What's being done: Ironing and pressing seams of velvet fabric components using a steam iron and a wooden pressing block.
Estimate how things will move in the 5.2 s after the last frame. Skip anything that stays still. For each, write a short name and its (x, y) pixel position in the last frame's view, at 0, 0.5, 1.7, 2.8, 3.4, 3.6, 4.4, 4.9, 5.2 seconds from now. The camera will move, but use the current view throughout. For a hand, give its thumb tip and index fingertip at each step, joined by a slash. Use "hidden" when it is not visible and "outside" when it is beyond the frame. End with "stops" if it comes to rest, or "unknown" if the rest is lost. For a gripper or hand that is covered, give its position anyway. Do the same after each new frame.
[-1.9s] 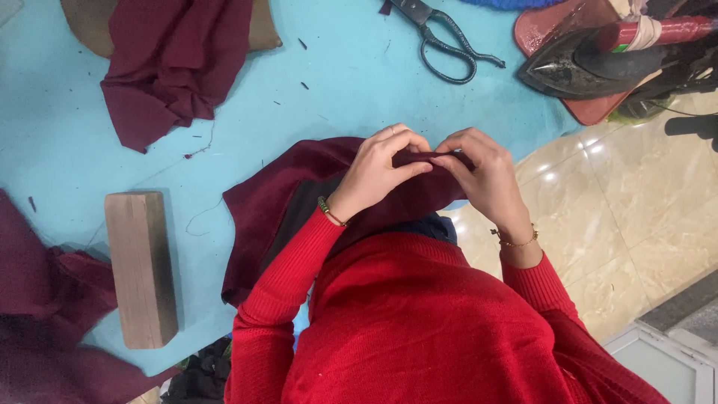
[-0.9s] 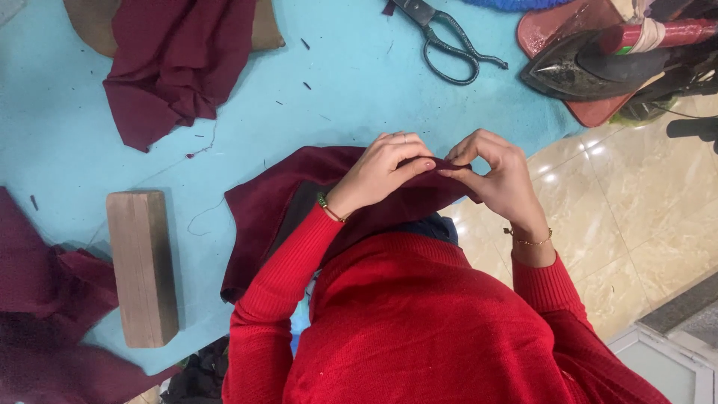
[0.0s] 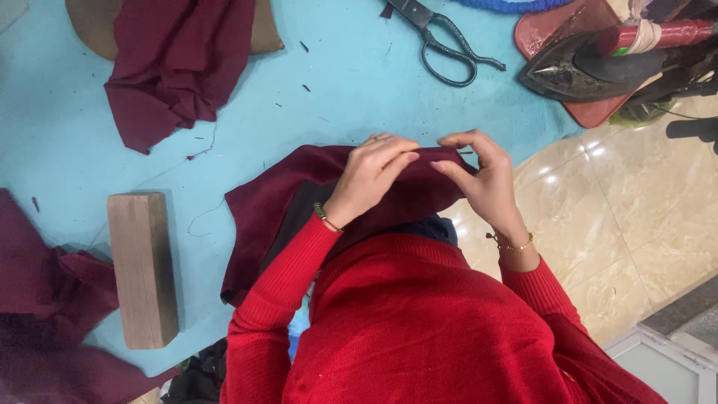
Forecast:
burgundy velvet panel with dark stripe: (320, 199) (322, 197) (320, 195) (357, 219) (345, 240) (356, 252) (327, 226) (310, 229) (320, 222)
left hand: (413, 154)/(423, 150) (432, 160)/(435, 158) (423, 157)/(422, 163) (388, 171)/(387, 163) (350, 202)/(346, 188) (306, 209)/(300, 202) (249, 230)/(238, 226) (377, 202)/(364, 171) (409, 190)/(392, 155)
right hand: (432, 163)/(441, 144) (430, 166)/(437, 161) (431, 162)/(433, 162) (443, 184)/(452, 184) (476, 212)/(485, 222) (524, 248)/(530, 262) (455, 162)/(461, 161) (405, 172)/(410, 138) (393, 183)/(394, 150)

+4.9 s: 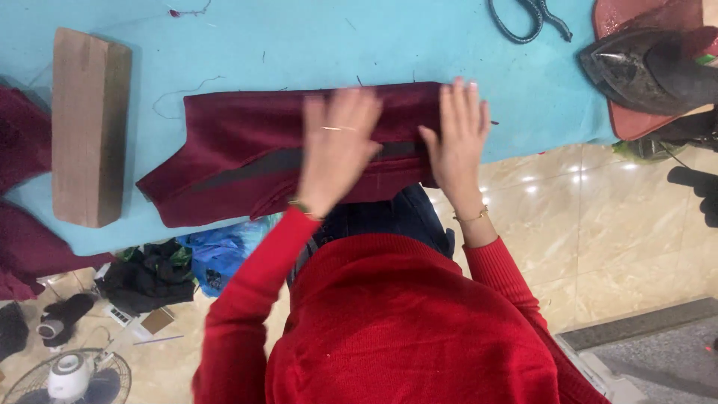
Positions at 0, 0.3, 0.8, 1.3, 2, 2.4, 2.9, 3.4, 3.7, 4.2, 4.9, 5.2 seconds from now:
burgundy velvet panel with dark stripe: (297, 154) (310, 151) (315, 152) (314, 151) (317, 152) (319, 153) stops
left hand: (380, 148)/(379, 108) (417, 146)/(415, 100) (427, 130)/(425, 88) (417, 119)/(422, 84) (432, 124)/(448, 91) (431, 130)/(444, 108) (435, 133)/(448, 99) (445, 136)/(454, 128) (430, 139)/(464, 114) (432, 139)/(467, 122) (445, 138)/(459, 127) (446, 142)/(450, 133)
right hand: (420, 125)/(442, 86) (405, 133)/(419, 95) (408, 136)/(421, 99) (412, 136)/(420, 113) (417, 162)/(438, 123) (432, 134)/(450, 98) (425, 148)/(447, 109) (420, 187)/(439, 148) (424, 189)/(441, 152) (428, 186)/(441, 151) (429, 186)/(445, 157) (412, 177)/(442, 144)

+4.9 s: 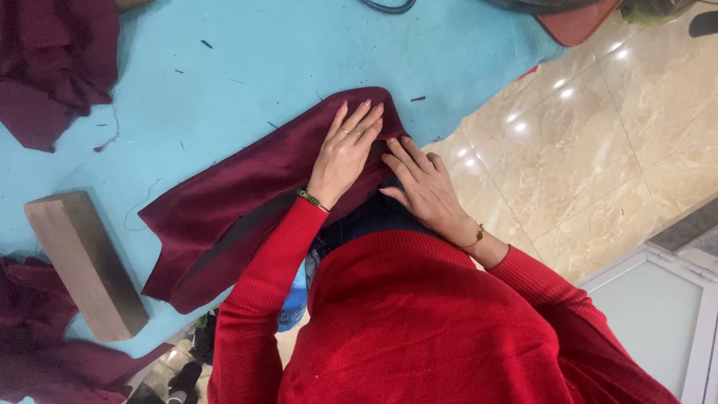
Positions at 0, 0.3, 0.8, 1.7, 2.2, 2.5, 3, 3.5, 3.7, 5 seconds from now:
steam iron with red handle: (544, 3) (544, 3) (544, 3) (544, 3) (544, 3) (544, 3) (544, 3) outside outside (365, 104)
left hand: (374, 136)/(383, 119) (376, 141)/(376, 129) (389, 145)/(392, 113) (395, 147)/(391, 115) (395, 144)/(375, 104) (390, 144)/(347, 100) (391, 142)/(364, 98) (388, 144)/(362, 100) (388, 144)/(361, 100) (326, 155)/(266, 141)
right hand: (379, 189)/(383, 154) (363, 184)/(378, 141) (373, 181)/(390, 139) (415, 114)/(424, 90) (369, 131)/(357, 92) (376, 147)/(362, 101) (407, 167)/(387, 125) outside outside (378, 106)/(392, 59)

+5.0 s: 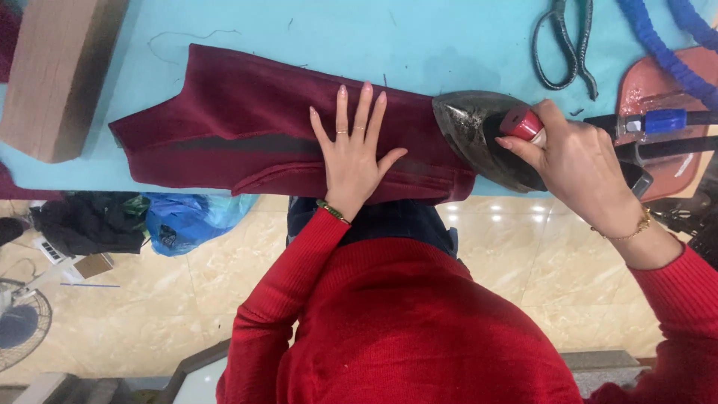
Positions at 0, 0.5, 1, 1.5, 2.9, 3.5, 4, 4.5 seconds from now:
steam iron with red handle: (522, 143) (477, 128) (449, 119) (418, 105) (295, 73) (264, 66) (272, 71) (383, 98)
left hand: (411, 146)/(383, 93) (390, 129)/(370, 81) (361, 117)/(345, 71) (307, 107)/(287, 60) (223, 93)/(182, 50) (167, 118)/(137, 81) (211, 131)/(189, 99) (205, 121)/(183, 98)
right hand: (504, 147)/(544, 123) (464, 143)/(500, 102) (437, 135)/(473, 92) (412, 125)/(446, 81) (307, 101)/(330, 49) (279, 92)/(297, 37) (284, 93)/(303, 36) (385, 118)/(417, 79)

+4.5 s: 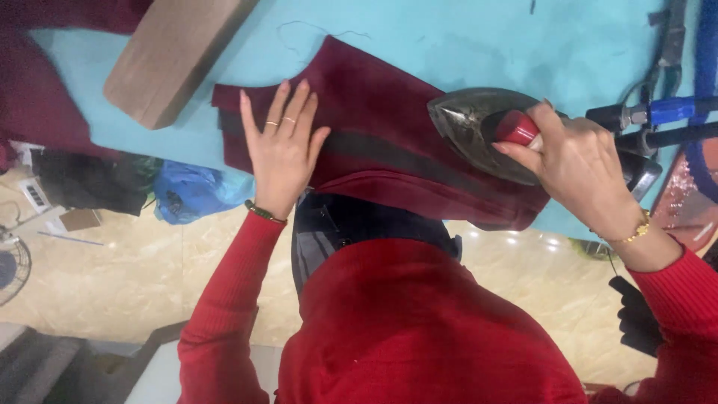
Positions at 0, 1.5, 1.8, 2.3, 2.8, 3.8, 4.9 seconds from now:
steam iron with red handle: (516, 137) (579, 215) (574, 196) (546, 161) (557, 162) (581, 211) (643, 226)
wooden pressing block: (177, 47) (210, 5) (213, 6) (233, 15) (233, 15) (225, 15) (530, 147)
left hand: (329, 121)/(315, 95) (237, 19)/outside (241, 20)/outside (391, 158)/(413, 137) (456, 214)/(459, 182) (242, 40)/outside (498, 181)/(573, 128)
right hand: (500, 152)/(543, 124) (579, 223)/(616, 215) (573, 205)/(610, 197) (533, 169)/(581, 147) (548, 170)/(601, 147) (573, 236)/(613, 207) (673, 242)/(690, 226)

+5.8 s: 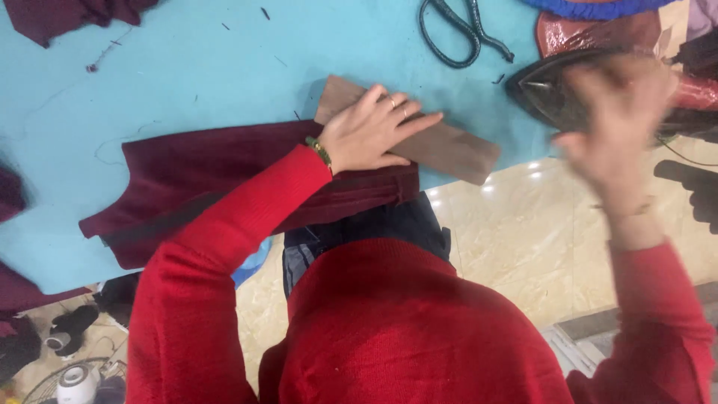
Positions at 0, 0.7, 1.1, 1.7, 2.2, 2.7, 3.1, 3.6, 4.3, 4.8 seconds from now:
burgundy velvet panel with dark stripe: (247, 182) (247, 182) (247, 182) (243, 187) (243, 218) (304, 187) (266, 182) (241, 186) (221, 191) (232, 183)
wooden pressing block: (406, 129) (306, 134) (243, 132) (229, 47) stops
left hand: (411, 168)/(443, 109) (276, 180)/(261, 164) (133, 184)/(111, 178) (122, 178)/(127, 179) (75, 251)/(87, 240) (250, 147)/(237, 132) (211, 160)/(188, 153) (219, 229)/(172, 231) (152, 218)/(127, 219) (139, 181)/(113, 177)
right hand: (560, 144)/(574, 70) (359, 164)/(334, 120) (294, 154)/(259, 121) (275, 92)/(278, 18) (394, 193)/(410, 198) (423, 238)/(438, 235) (334, 152)/(333, 136) (298, 111)/(288, 100) (258, 154)/(236, 137) (236, 219)/(205, 187)

